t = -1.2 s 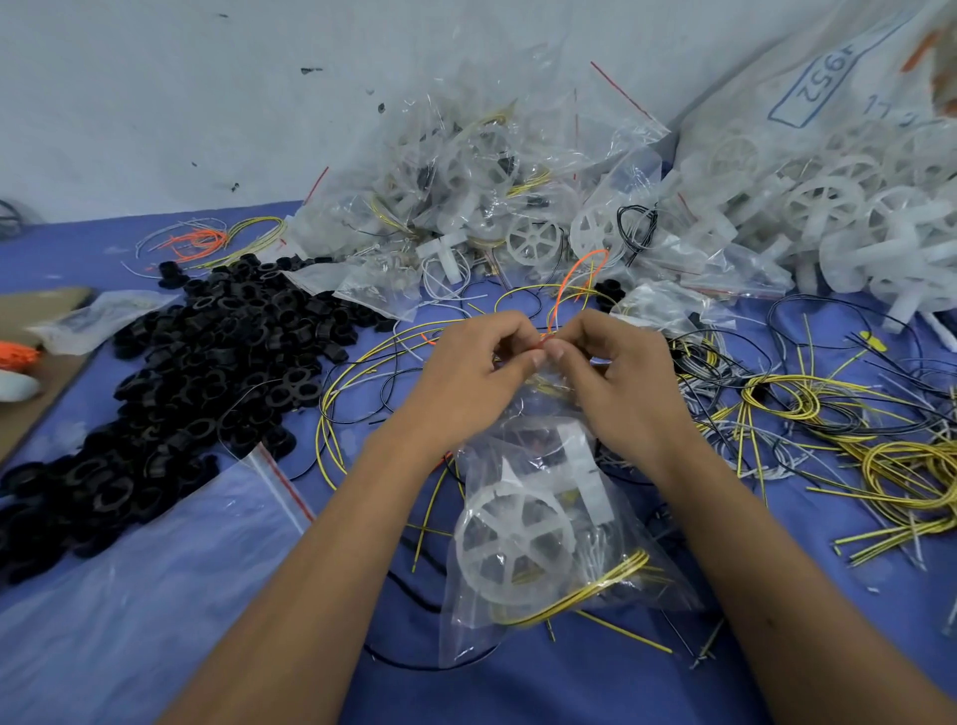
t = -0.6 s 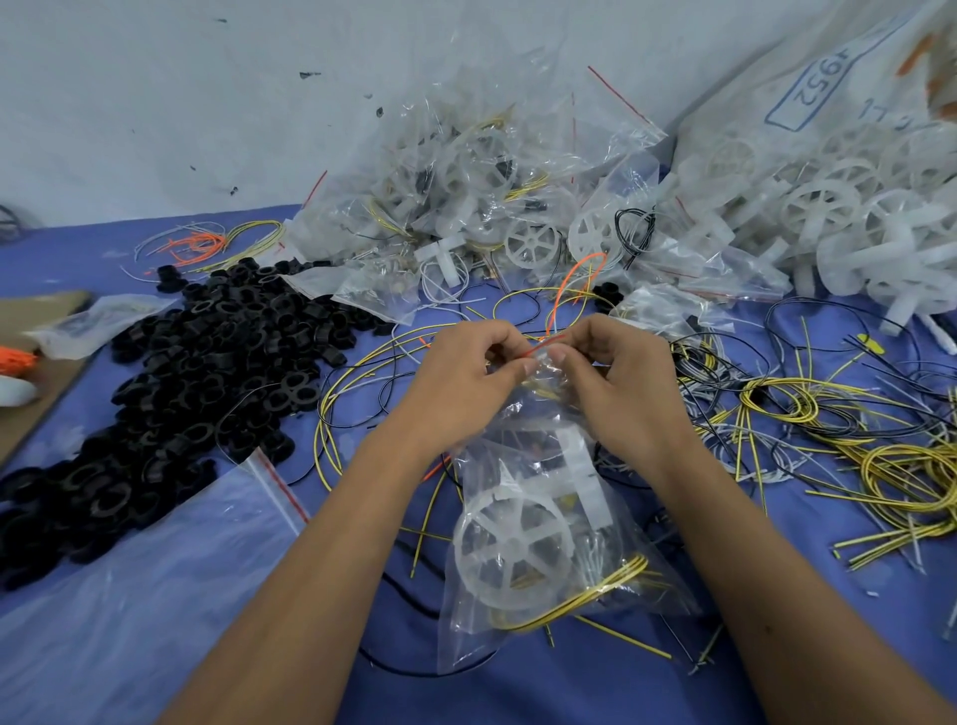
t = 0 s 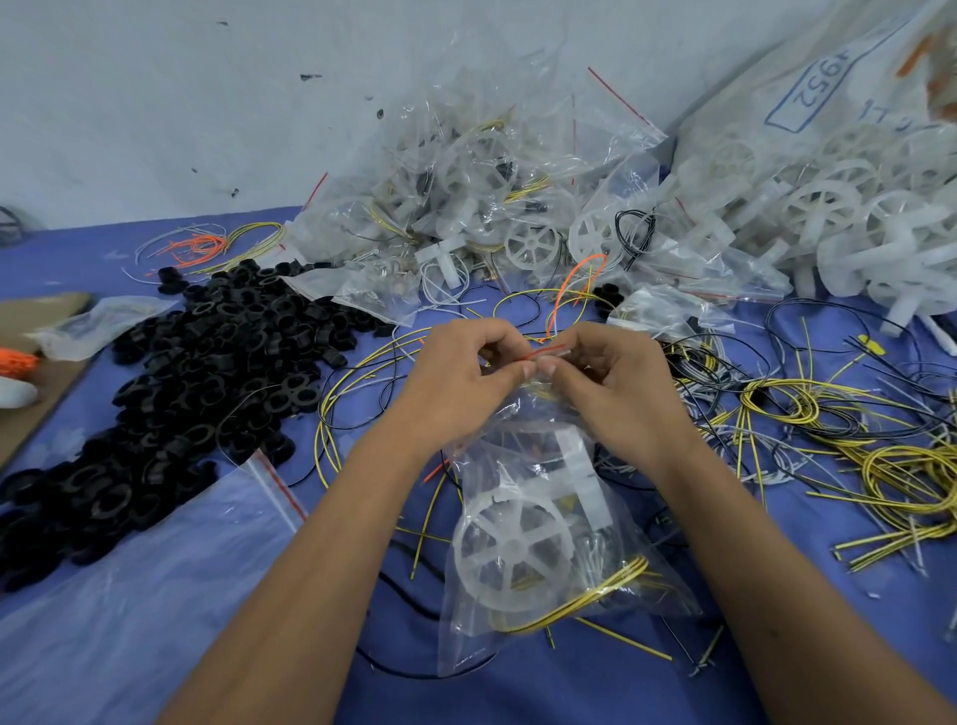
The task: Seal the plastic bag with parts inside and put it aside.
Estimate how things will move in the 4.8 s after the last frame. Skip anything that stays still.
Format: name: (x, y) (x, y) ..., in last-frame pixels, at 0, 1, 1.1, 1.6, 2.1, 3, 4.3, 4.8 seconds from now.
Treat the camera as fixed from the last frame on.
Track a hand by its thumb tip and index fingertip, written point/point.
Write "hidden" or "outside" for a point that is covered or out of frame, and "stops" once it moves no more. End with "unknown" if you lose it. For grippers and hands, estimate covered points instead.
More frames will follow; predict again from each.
left hand: (531, 367)/(540, 365) (520, 376)/(520, 378) (519, 377)/(516, 380) (512, 381)/(509, 379) (521, 382)/(516, 382) (509, 384)/(513, 382) (514, 384)/(517, 381) (506, 380)/(504, 379)
right hand: (542, 364)/(541, 368) (536, 369)/(533, 371) (537, 369)/(536, 370) (540, 374)/(542, 383) (537, 378)/(536, 380) (540, 378)/(541, 380) (532, 387)/(532, 381) (526, 390)/(530, 375)

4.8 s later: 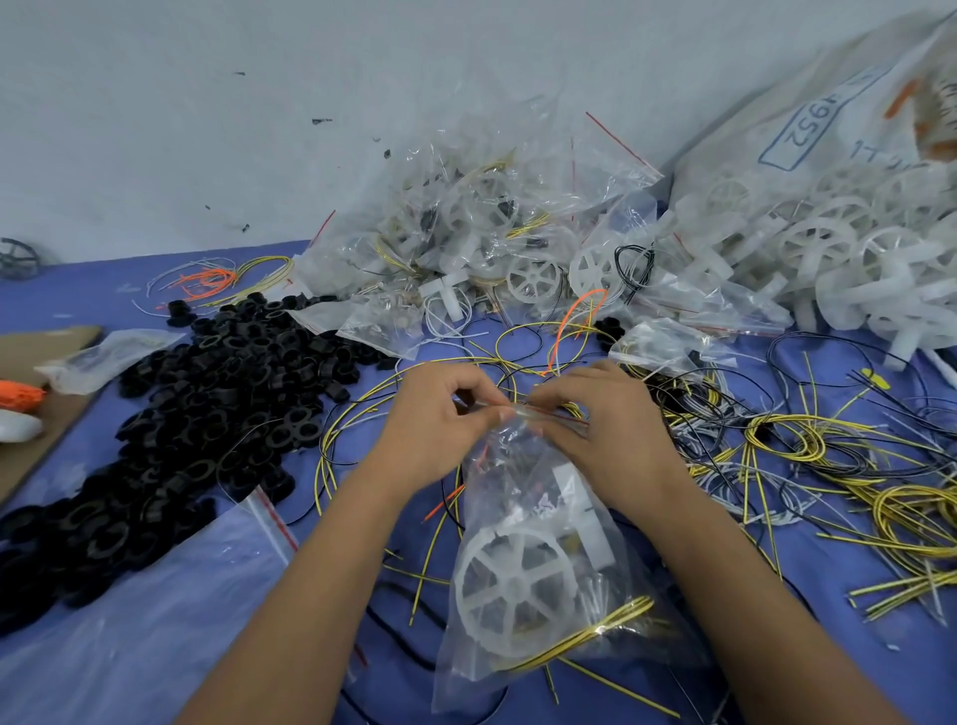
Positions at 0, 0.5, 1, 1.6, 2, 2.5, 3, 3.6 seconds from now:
clear zip bag with white wheel parts and yellow wires: (538, 561) (538, 562) (538, 560) (536, 556) (534, 538) (531, 527) (515, 498) (509, 332)
left hand: (508, 415)/(506, 414) (515, 417)/(502, 418) (508, 408)/(503, 409) (491, 397)/(477, 402) (462, 378)/(448, 390) (454, 369)/(444, 385) (427, 349)/(431, 361) (402, 301)/(465, 317)
right hand: (528, 425)/(532, 411) (529, 421)/(528, 418) (530, 426)/(536, 421) (525, 419)/(547, 429) (557, 388)/(591, 425) (583, 367)/(583, 397) (540, 391)/(530, 432) (536, 290)/(550, 322)

